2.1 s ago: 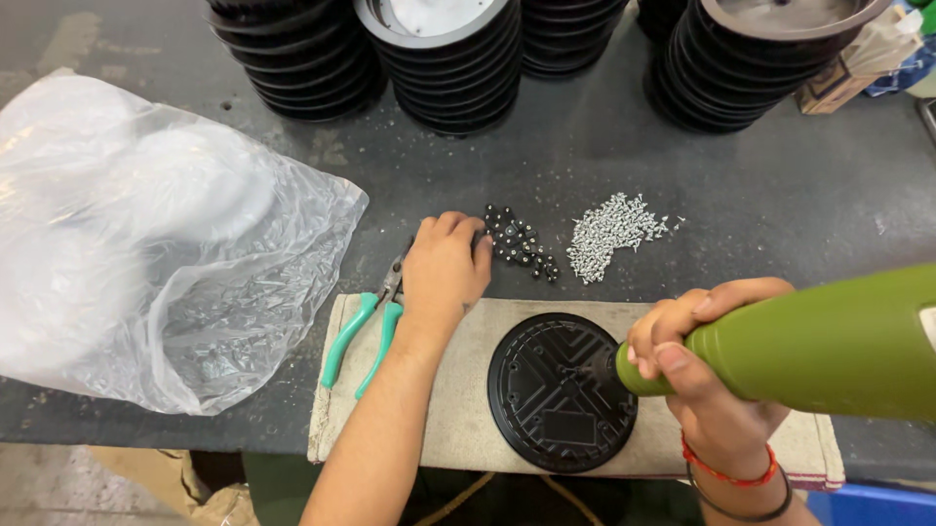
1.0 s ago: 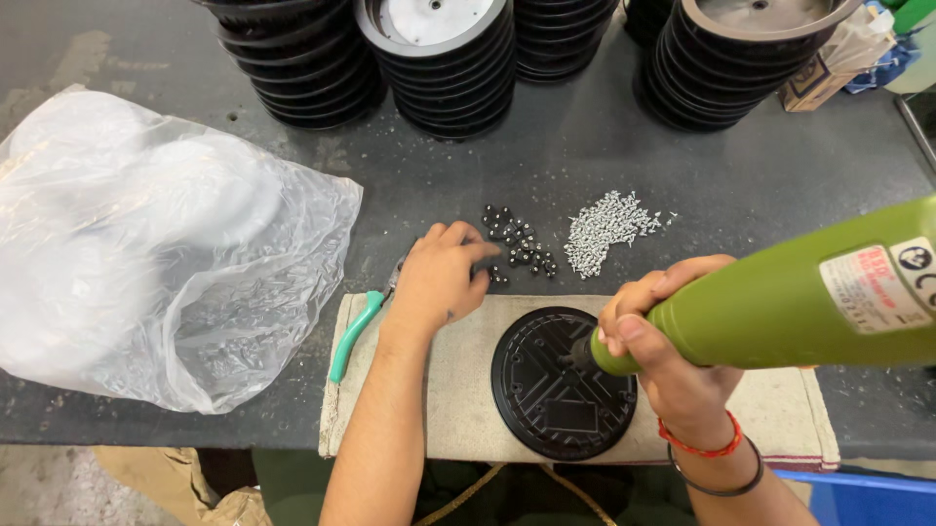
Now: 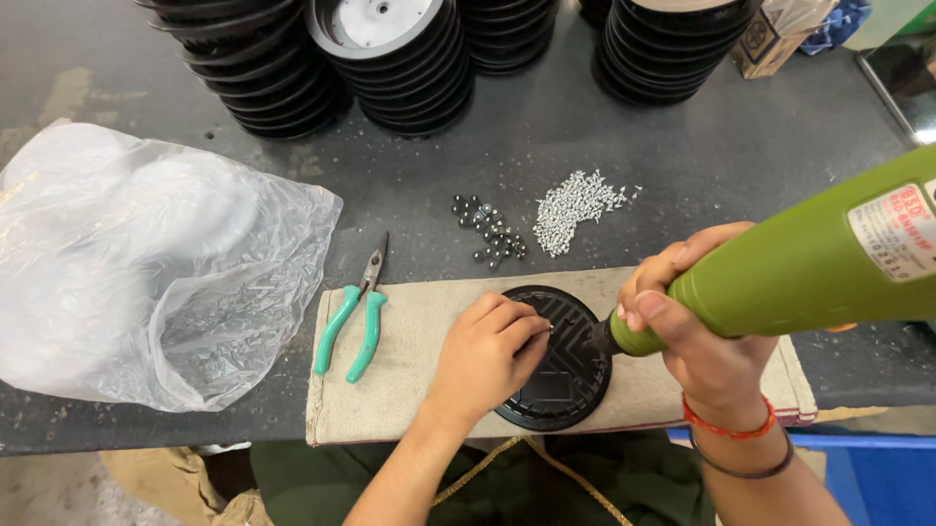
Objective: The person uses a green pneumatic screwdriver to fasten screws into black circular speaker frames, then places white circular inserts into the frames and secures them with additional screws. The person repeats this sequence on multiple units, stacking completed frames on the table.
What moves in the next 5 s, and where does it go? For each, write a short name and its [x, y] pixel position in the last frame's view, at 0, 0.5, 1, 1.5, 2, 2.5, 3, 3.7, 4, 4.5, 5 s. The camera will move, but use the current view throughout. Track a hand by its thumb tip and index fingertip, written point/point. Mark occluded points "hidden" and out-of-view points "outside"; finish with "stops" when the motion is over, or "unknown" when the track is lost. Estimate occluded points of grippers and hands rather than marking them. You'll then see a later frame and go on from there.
green pneumatic screwdriver: [768, 275] [676, 262] [598, 235] [538, 215] [523, 238] [551, 270] [531, 277] [500, 260] [467, 238] [600, 348] [667, 254]
black circular speaker frame: [546, 358] [546, 358] [546, 358] [546, 358] [546, 358] [546, 358] [545, 356] [548, 358] [547, 359] [554, 379] [492, 322]
dark round-headed screw: [550, 327] [552, 333] [553, 334] [551, 334] [550, 335] [538, 335] [538, 335] [538, 335] [538, 335] [545, 365] hidden
left hand: [547, 340]/[545, 328] [538, 346]/[542, 335] [535, 350]/[541, 335] [531, 352]/[539, 335] [533, 349]/[538, 336] [510, 332]/[512, 308] [501, 327]/[500, 299] [501, 331]/[501, 300] [503, 334]/[504, 301] [532, 469]/[530, 393] [447, 313]/[433, 295]
right hand: [645, 293]/[688, 265] [629, 280]/[667, 253] [623, 276]/[658, 248] [630, 279]/[664, 247] [625, 279]/[662, 242] [643, 278]/[675, 244] [637, 282]/[670, 251] [629, 286]/[655, 253] [593, 287]/[629, 254] [659, 256]/[676, 227] [716, 259]/[708, 255]

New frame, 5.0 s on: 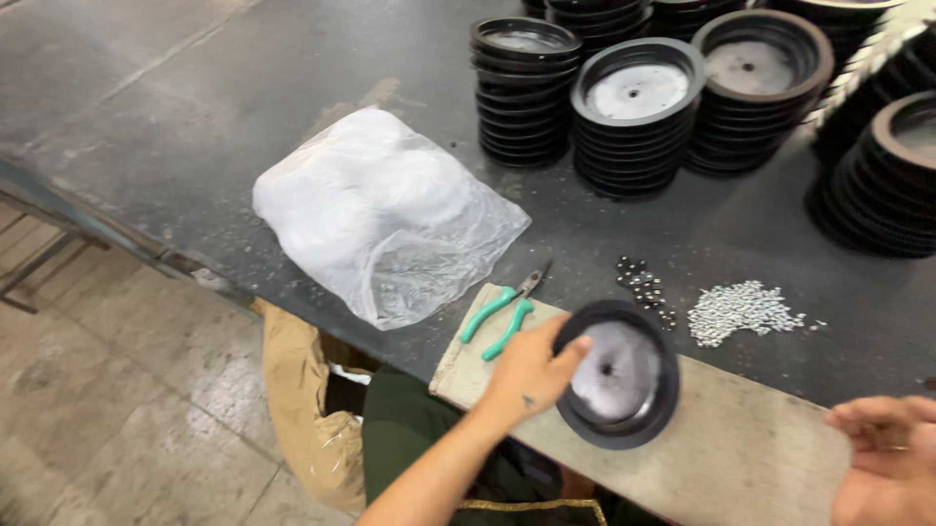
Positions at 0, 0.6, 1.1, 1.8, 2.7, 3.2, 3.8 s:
green pneumatic screwdriver: [882, 284] outside stops
black circular speaker frame: [614, 374] [595, 371] [595, 371] [595, 371] [595, 371] [595, 371] [686, 415]
white circular insert: hidden hidden hidden hidden [610, 423] [680, 419] [693, 467]
clear plastic bag of white inserts: [383, 216] [372, 194] [364, 193] [360, 192] [379, 203] stops
left hand: [587, 340]/[578, 322] [399, 212]/[390, 152] [410, 197]/[398, 167] [395, 126]/[390, 124] [595, 455]/[609, 422] [524, 362]/[538, 334] [678, 445]/[695, 397]
right hand: [897, 430]/[888, 423] [810, 439]/[813, 440] [801, 439]/[808, 432] [807, 440]/[808, 428] [687, 465]/[718, 411] [726, 468]/[728, 438] [732, 488]/[753, 456]

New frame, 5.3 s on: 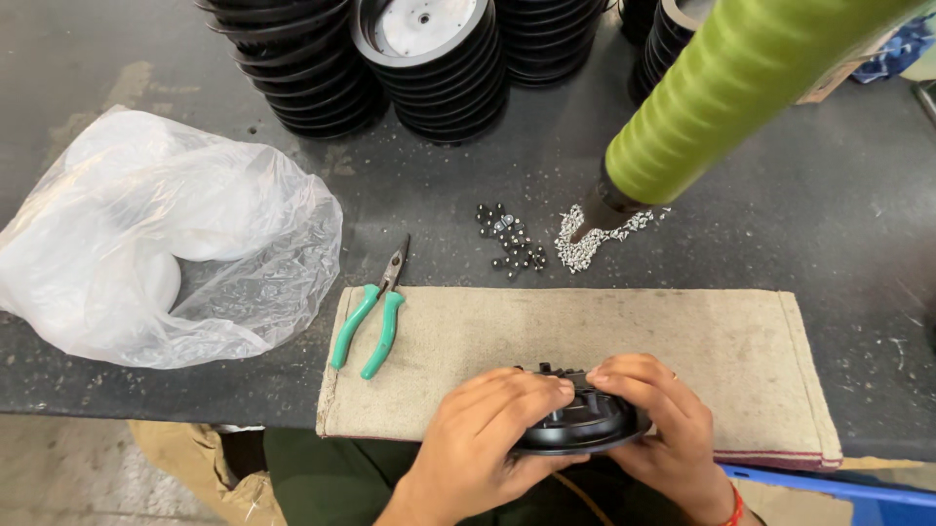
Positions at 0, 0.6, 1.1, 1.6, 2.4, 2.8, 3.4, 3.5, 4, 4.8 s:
black circular speaker frame: [573, 415] [573, 425] [584, 398] [584, 415] [584, 411] [585, 412] [588, 410] [589, 412] [589, 408] [579, 399]
left hand: [583, 461]/[563, 393] [577, 476]/[555, 397] [586, 429]/[571, 366] [587, 456]/[572, 391] [581, 448]/[570, 386] [585, 452]/[573, 388] [585, 447]/[576, 388] [582, 446]/[577, 386] [585, 444]/[579, 380] [590, 430]/[571, 368]
right hand: [580, 424]/[602, 375] [583, 431]/[598, 388] [657, 267]/[653, 258] [623, 246]/[624, 227] [635, 281]/[632, 270] [643, 272]/[636, 262] [639, 286]/[634, 277] [640, 288]/[635, 275] [653, 357]/[642, 339] [640, 416]/[598, 406]

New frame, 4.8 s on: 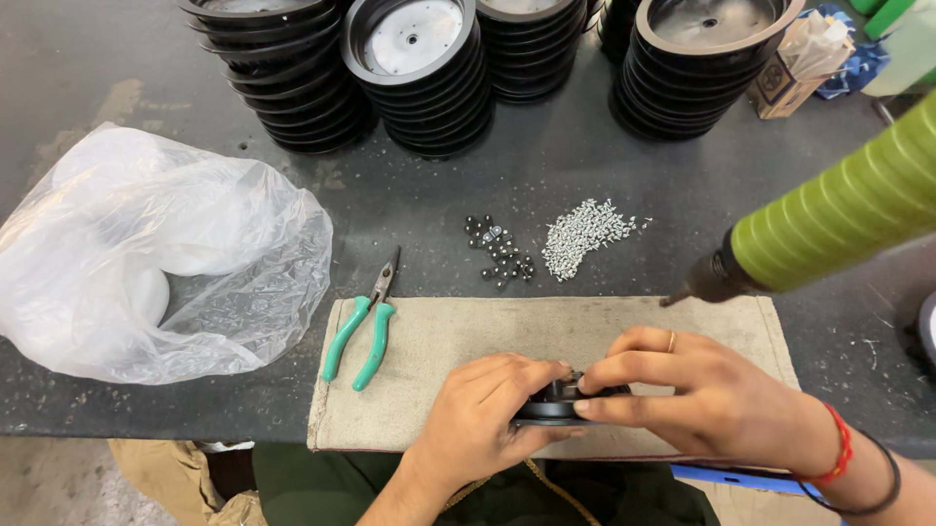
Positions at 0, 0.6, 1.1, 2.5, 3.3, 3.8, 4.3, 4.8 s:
left hand: [579, 433]/[559, 371] [577, 438]/[567, 384] [583, 439]/[565, 381] [574, 452]/[563, 391] [574, 446]/[558, 381] [574, 442]/[560, 382] [580, 440]/[564, 377] [587, 435]/[571, 378]
right hand: [626, 417]/[585, 407] [624, 438]/[598, 426] [603, 423]/[603, 418] [702, 384]/[705, 357] [665, 275]/[665, 261] [668, 269]/[680, 269] [690, 336]/[686, 317] [612, 431]/[600, 411]

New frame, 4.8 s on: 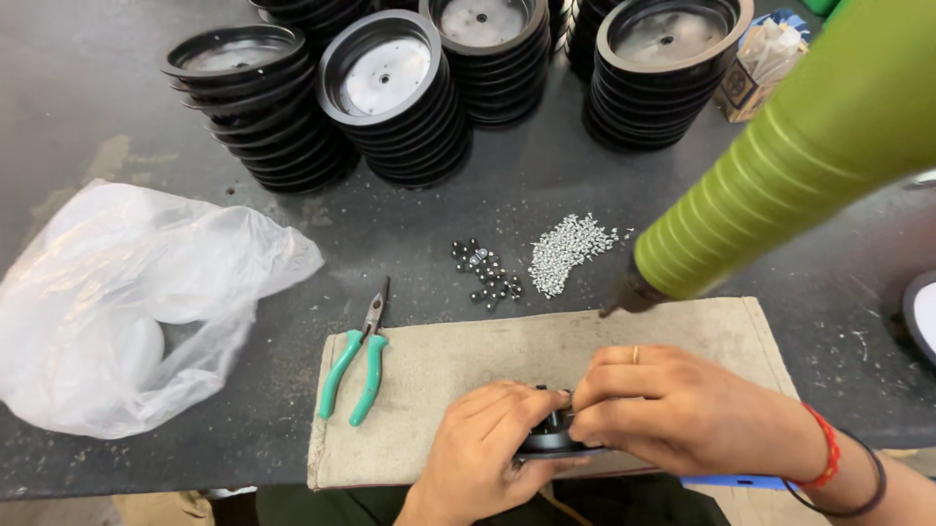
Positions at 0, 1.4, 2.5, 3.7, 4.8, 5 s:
green pneumatic screwdriver: [775, 168] [775, 168] [786, 346] [751, 310] [843, 80] [843, 80]
black circular speaker frame: [563, 431] [559, 421] [559, 410] [561, 400] [564, 396] [555, 414]
small silver screw: hidden [571, 428] [571, 416] [570, 405] hidden hidden
left hand: [580, 455]/[558, 399] [573, 448]/[550, 389] [567, 441]/[547, 380] [556, 430]/[547, 371] [525, 437]/[501, 384] [559, 448]/[536, 386]
right hand: [601, 450]/[587, 432] [606, 432]/[578, 417] [688, 392]/[705, 319] [627, 373]/[660, 309] [601, 432]/[601, 382] [572, 440]/[567, 387]

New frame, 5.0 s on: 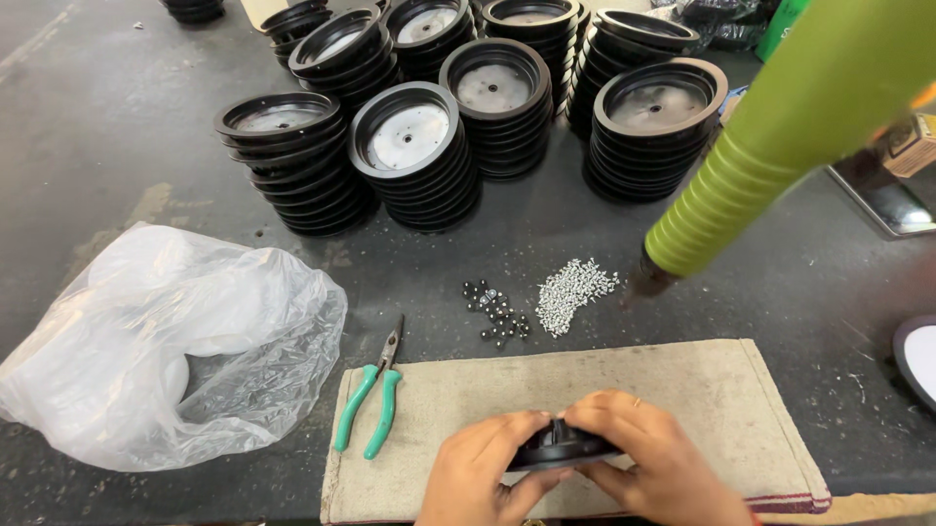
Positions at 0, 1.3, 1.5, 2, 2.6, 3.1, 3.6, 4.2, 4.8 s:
green pneumatic screwdriver: [775, 139] [775, 139] [775, 139] [775, 139] [775, 139] [775, 139] [775, 139] [753, 414] [729, 402]
black circular speaker frame: [563, 446] [552, 476] [553, 467] [557, 458] [557, 450] [559, 449] [564, 450] [564, 448] [561, 442]
small silver screw: hidden [627, 284] [624, 287] hidden hidden hidden [580, 458] [581, 454] [575, 448]
left hand: [568, 479]/[546, 417] [565, 521]/[535, 458] [568, 509]/[539, 445] [574, 492]/[543, 429] [585, 478]/[556, 415] [581, 479]/[554, 416] [579, 481]/[555, 419] [580, 476]/[554, 415] [578, 470]/[549, 410]
right hand: [580, 474]/[574, 419] [625, 279]/[620, 270] [623, 282]/[618, 273] [620, 321]/[615, 312] [616, 469]/[578, 442] [604, 466]/[586, 463] [666, 403]/[666, 367] [719, 419]/[750, 380] [683, 428]/[715, 383]

